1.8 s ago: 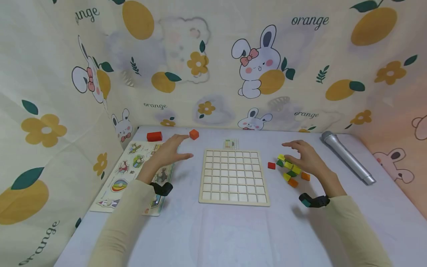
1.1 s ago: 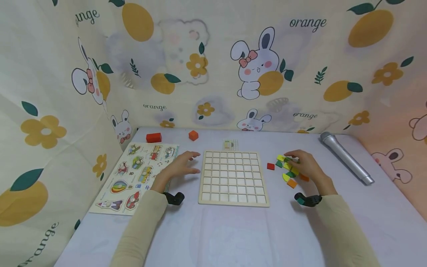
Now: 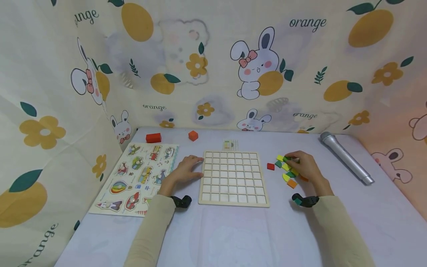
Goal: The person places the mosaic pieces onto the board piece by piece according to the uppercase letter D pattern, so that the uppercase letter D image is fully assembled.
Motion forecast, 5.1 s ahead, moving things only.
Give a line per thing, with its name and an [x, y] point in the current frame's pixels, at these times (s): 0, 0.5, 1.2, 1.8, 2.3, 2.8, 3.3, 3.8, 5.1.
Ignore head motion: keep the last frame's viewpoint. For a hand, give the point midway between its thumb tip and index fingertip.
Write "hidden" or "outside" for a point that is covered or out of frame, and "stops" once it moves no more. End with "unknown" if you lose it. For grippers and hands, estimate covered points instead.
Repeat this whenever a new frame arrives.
light green square tile: [288, 159] [262, 153] [227, 156] [215, 160] stops
light green square tile: hidden [301, 162] [301, 162] [301, 162] [301, 162] [301, 162] [301, 162] hidden [253, 154]
right hand: [290, 159] [266, 154] [232, 156] [220, 162] [219, 162] [226, 154] [261, 153] [300, 157] [258, 154]

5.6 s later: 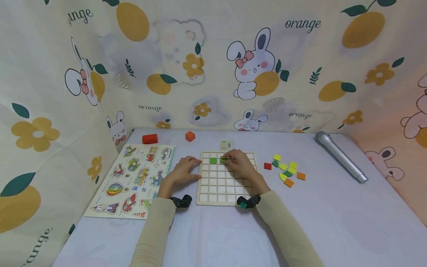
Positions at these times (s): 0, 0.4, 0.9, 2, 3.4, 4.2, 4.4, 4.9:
yellow mosaic tile: [277, 157] [277, 157] [277, 157] [277, 156] [250, 156] [228, 162] stops
right hand: [228, 160] [225, 161] [226, 160] [276, 157] [255, 157] [233, 162] [233, 162] [248, 156]

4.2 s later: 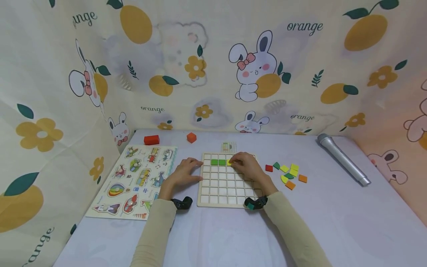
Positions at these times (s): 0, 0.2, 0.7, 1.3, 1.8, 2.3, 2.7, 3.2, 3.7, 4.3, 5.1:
dark green quarter-circle tile: [277, 165] [277, 165] [277, 165] [276, 166] [277, 163] [251, 163] [239, 168] stops
red square tile: [269, 168] [269, 168] [269, 168] [269, 168] [269, 168] [269, 168] [269, 168] [269, 168] [269, 168] [269, 167] [239, 176]
right hand: [234, 164] [234, 164] [249, 157] [279, 162] [278, 164] [254, 163] [241, 168] [241, 169] [261, 161] [271, 167] [244, 177]

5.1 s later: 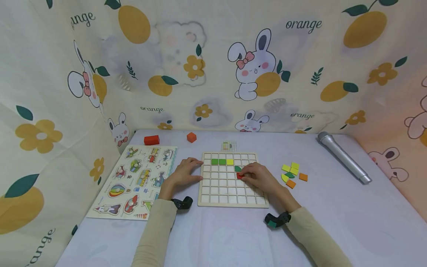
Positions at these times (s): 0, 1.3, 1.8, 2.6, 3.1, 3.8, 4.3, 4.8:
dark green quarter-circle tile: [290, 175] [289, 175] [289, 174] [263, 175] [240, 182] stops
right hand: [244, 177] [293, 172] [294, 174] [267, 172] [243, 179] [243, 183] [261, 173] [295, 169]

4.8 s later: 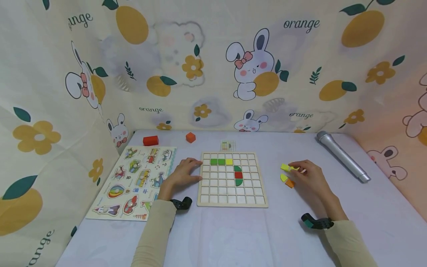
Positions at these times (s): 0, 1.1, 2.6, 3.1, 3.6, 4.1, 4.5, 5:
yellow quarter-circle tile: [284, 178] [283, 177] [230, 193] stops
orange square tile: [290, 183] [290, 183] [290, 183] [290, 183] [290, 183] [290, 182] [289, 182] [279, 179]
right hand: [294, 169] [288, 178] [235, 194] [234, 191] [243, 182] [280, 174] [292, 183] [280, 181]

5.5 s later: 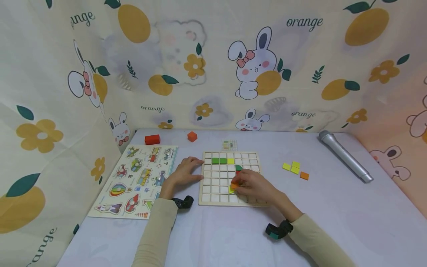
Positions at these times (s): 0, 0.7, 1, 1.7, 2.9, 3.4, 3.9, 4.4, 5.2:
orange square tile: [234, 186] [224, 190] stops
orange square tile: [304, 176] [304, 176] [304, 176] hidden [300, 172] [251, 177] [220, 190] [215, 190] [215, 190]
right hand: [238, 187] [228, 193] [232, 188] [288, 170] [302, 173] [253, 178] [223, 191] [218, 192] [248, 166]

